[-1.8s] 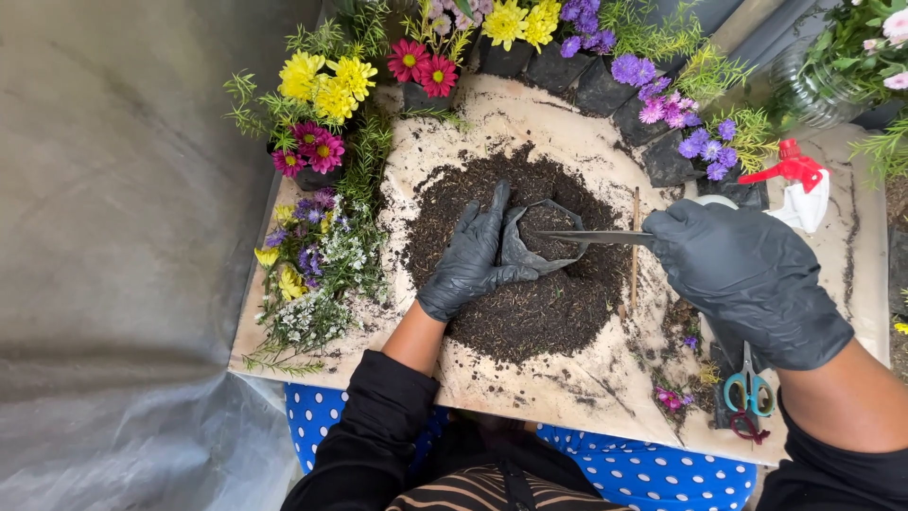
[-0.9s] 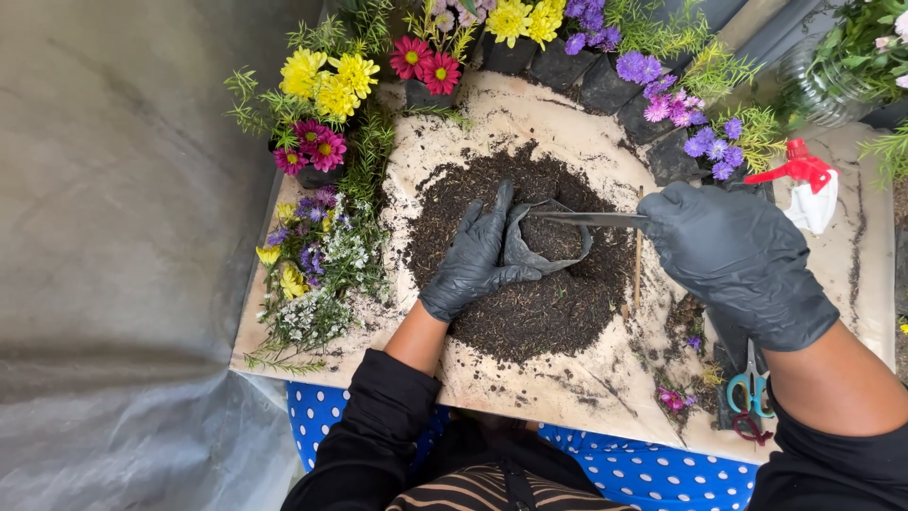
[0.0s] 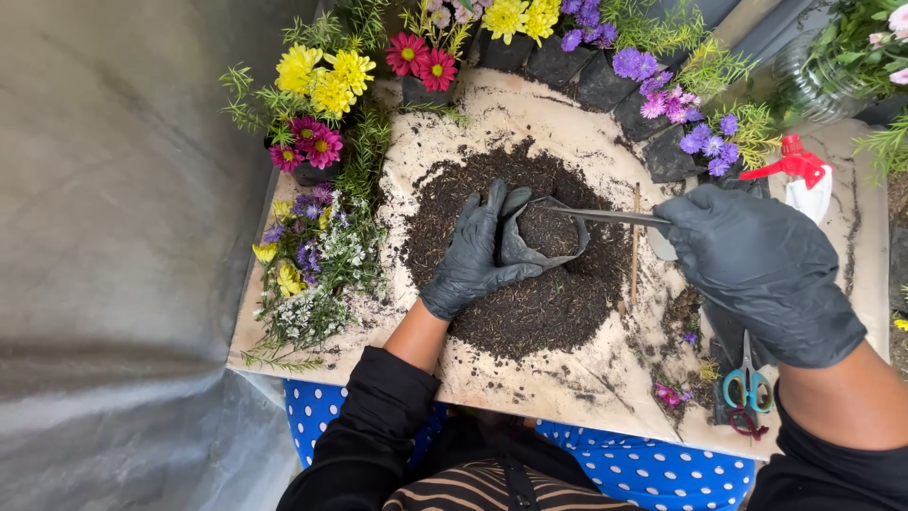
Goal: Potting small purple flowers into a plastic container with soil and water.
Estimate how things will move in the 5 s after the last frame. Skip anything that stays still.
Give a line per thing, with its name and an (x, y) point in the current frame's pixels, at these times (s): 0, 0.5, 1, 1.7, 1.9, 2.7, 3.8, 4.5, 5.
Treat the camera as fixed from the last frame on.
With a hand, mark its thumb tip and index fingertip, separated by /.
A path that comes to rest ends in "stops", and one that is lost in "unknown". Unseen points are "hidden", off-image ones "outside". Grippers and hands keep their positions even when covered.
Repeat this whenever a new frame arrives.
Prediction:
metal garden trowel: (624, 217) (603, 191) (606, 178) (574, 275) (581, 270) (586, 196) (627, 219) (582, 280) (579, 272)
left hand: (537, 272)/(501, 185) (542, 275)/(504, 178) (539, 273)/(494, 178) (492, 259)/(493, 181) (489, 260)/(490, 184) (548, 281)/(496, 168) (541, 285)/(494, 180) (561, 272)/(514, 157) (560, 268)/(514, 157)
right hand: (690, 230)/(674, 226) (661, 196)/(628, 175) (648, 186)/(641, 160) (575, 296)/(546, 287) (584, 284)/(557, 303) (609, 205)/(599, 180) (647, 239)/(636, 192) (577, 287)/(546, 304) (569, 286)/(545, 308)

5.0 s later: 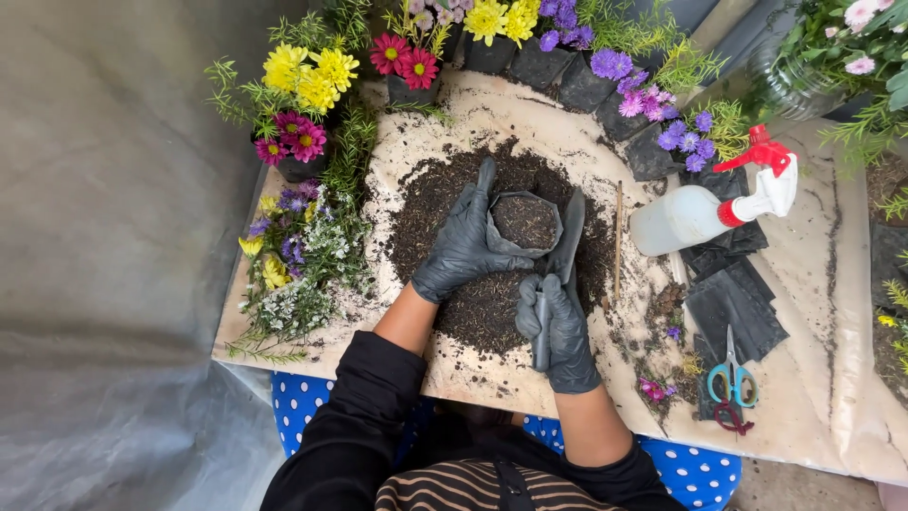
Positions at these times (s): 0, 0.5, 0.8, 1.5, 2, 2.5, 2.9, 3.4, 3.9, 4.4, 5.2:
metal garden trowel: (560, 261) (547, 263) (550, 262) (561, 186) (602, 179) (558, 269) (617, 226) (600, 237) (595, 247) (603, 239) (639, 216)
left hand: (540, 256)/(494, 148) (537, 265)/(493, 161) (536, 258)/(500, 161) (537, 273)/(481, 154) (534, 270)/(483, 155) (532, 265)/(489, 158) (536, 267)/(492, 158) (534, 267)/(494, 160) stops
right hand: (550, 276)/(527, 298) (531, 277)/(520, 265) (550, 272)/(522, 298) (581, 205)/(576, 173) (587, 209)/(589, 176) (558, 278)/(535, 282) (615, 241)/(629, 223) (605, 205)/(633, 213) (593, 257)/(606, 216) (657, 250)/(631, 211) (661, 247)/(661, 207)

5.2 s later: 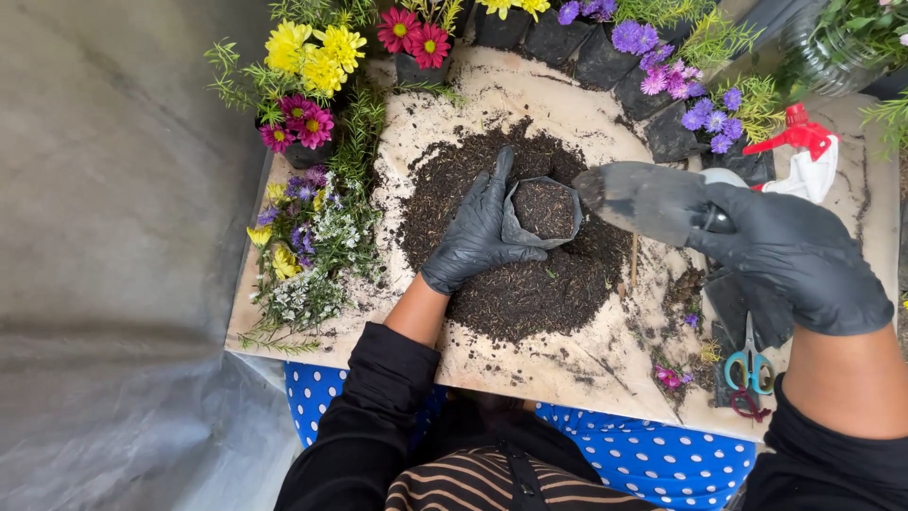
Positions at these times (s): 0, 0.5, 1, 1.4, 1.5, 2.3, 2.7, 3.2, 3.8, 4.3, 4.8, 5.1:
metal garden trowel: (660, 203) (618, 198) (631, 217) (621, 213) (621, 217) (651, 221) (628, 224) (627, 196) (595, 204) (642, 220) (663, 225) (650, 222)
left hand: (545, 261)/(506, 151) (545, 258)/(508, 153) (545, 259)/(505, 153) (544, 259)/(506, 153) (544, 258)/(506, 152) (544, 258)/(507, 151) (546, 256)/(507, 150) (544, 258)/(505, 151) (545, 257)/(504, 150) (546, 257)/(509, 144) (541, 249)/(546, 206) (540, 255)/(559, 218)
right hand: (684, 236)/(684, 193) (660, 217)/(667, 182) (701, 231)/(679, 202) (661, 236)/(659, 200) (658, 244)/(656, 209) (691, 255)/(673, 223) (681, 256)/(653, 216) (690, 225)/(679, 164) (644, 222)/(642, 185) (628, 230)/(632, 229) (639, 235)/(657, 227) (631, 239)/(645, 225)

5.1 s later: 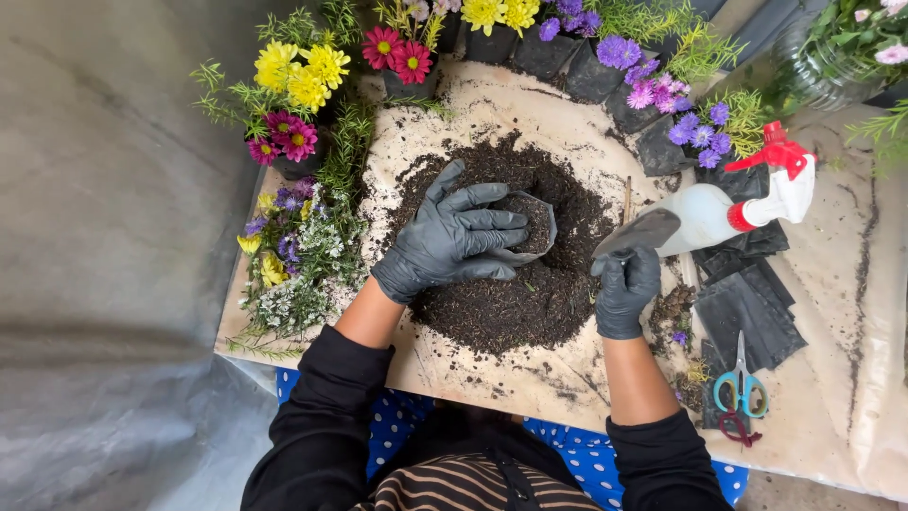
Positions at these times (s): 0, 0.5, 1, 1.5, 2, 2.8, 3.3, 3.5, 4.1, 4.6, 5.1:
metal garden trowel: (633, 238) (621, 236) (631, 228) (646, 238) (649, 224) (657, 233) (654, 231) (651, 229) (629, 206) (545, 197) (580, 190)
left hand: (508, 271)/(527, 235) (513, 278)/(542, 232) (500, 267)/(525, 233) (515, 279)/(537, 221) (506, 281)/(524, 234) (492, 262)/(513, 218) (494, 268)/(506, 245) (496, 260)/(507, 228) (516, 280)/(492, 161) (509, 274)/(460, 164) (516, 276)/(459, 158)
right hand: (613, 255)/(628, 241) (603, 250)/(621, 238) (612, 252)/(620, 241) (624, 255)/(634, 239) (629, 247)/(639, 241) (629, 255)/(637, 233) (626, 252)/(630, 242) (625, 250)/(628, 241) (612, 238)/(624, 223) (574, 229)/(576, 190) (620, 233)/(634, 188)

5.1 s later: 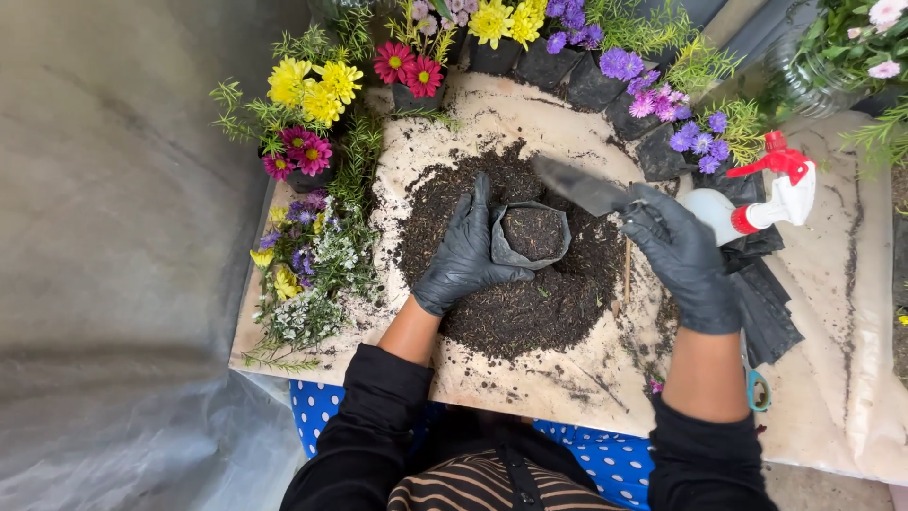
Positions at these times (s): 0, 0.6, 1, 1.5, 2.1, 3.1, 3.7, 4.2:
metal garden trowel: (593, 193) (564, 255) (618, 234) (557, 266) (580, 266) (567, 255) (572, 193) (559, 198)
left hand: (538, 278)/(478, 164) (534, 273)/(520, 191) (531, 286)/(490, 176) (528, 274)/(494, 172) (491, 260)/(477, 172) (539, 290)/(502, 186) (538, 282)/(482, 167) (536, 279)/(474, 167)
right hand: (634, 234)/(646, 190) (564, 298)/(556, 269) (670, 262)/(623, 226) (598, 289)/(605, 256) (576, 315)/(570, 283) (543, 305)/(547, 274) (597, 226)/(584, 217) (587, 219)/(576, 200)

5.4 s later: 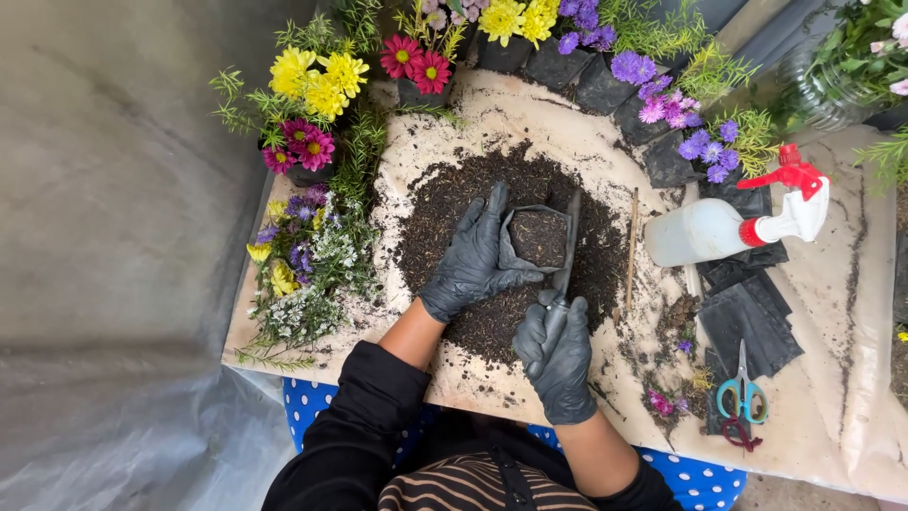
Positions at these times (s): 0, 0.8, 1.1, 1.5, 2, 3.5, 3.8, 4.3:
metal garden trowel: (566, 265) (583, 300) (562, 289) (575, 278) (581, 275) (601, 257) (609, 246) (644, 220)
right hand: (583, 302)/(543, 295) (624, 327)/(614, 297) (601, 318)/(585, 285) (613, 307)/(606, 272) (600, 304)/(575, 284) (651, 270)/(643, 243) (687, 243)/(642, 227) (679, 265)/(717, 206)

